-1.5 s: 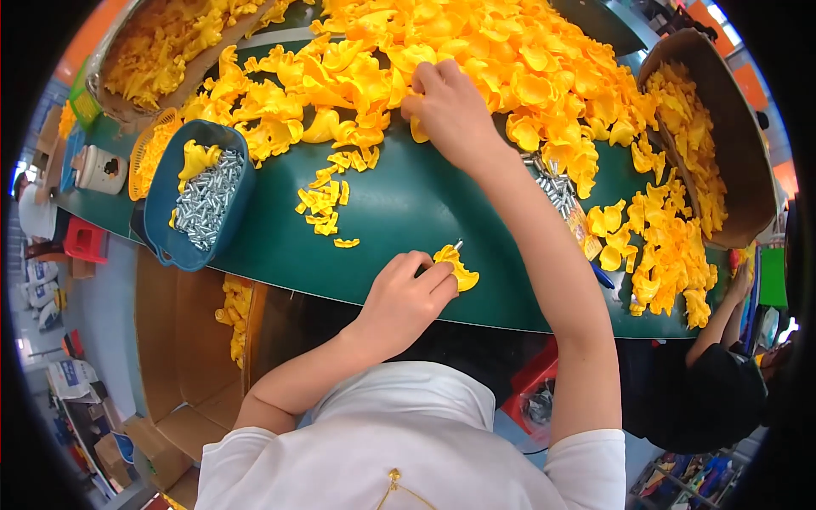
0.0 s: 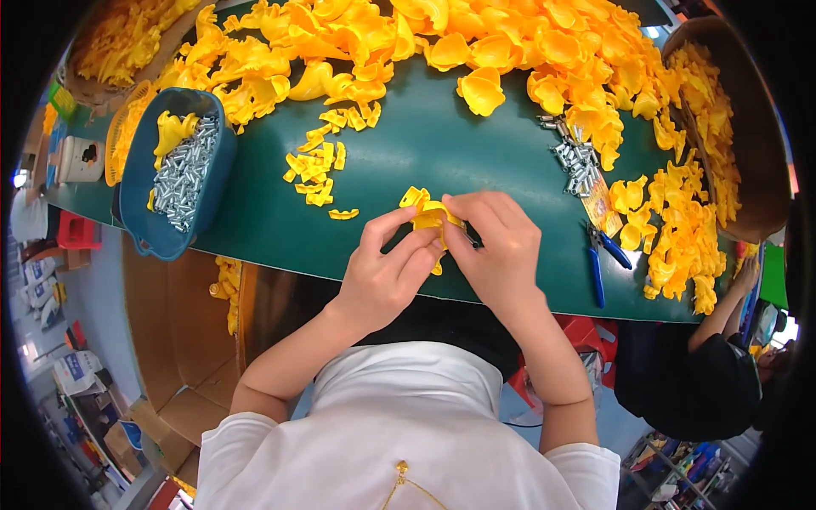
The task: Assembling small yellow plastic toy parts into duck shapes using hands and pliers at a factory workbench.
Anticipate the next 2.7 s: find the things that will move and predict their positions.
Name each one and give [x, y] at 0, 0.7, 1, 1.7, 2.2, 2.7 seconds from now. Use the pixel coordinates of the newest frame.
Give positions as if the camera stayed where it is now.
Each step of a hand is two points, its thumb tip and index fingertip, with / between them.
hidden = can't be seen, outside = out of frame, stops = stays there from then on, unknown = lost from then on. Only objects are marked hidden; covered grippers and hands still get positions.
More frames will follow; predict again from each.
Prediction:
yellow duck body half with metal pin: [426, 232] [435, 234] [369, 285] [423, 249] [422, 249] [465, 293]
yellow plastic shell piece: [433, 214] [445, 220] [364, 266] [429, 242] [429, 241] [471, 284]
left hand: [433, 255]/[431, 247] [445, 280]/[442, 241] [351, 294]/[347, 239] [431, 275]/[402, 235] [431, 273]/[402, 236] [431, 256]/[488, 259]
right hand: [454, 218]/[453, 204] [461, 233]/[454, 199] [391, 262]/[369, 235] [463, 245]/[461, 235] [456, 264]/[454, 241] [579, 221]/[576, 206]

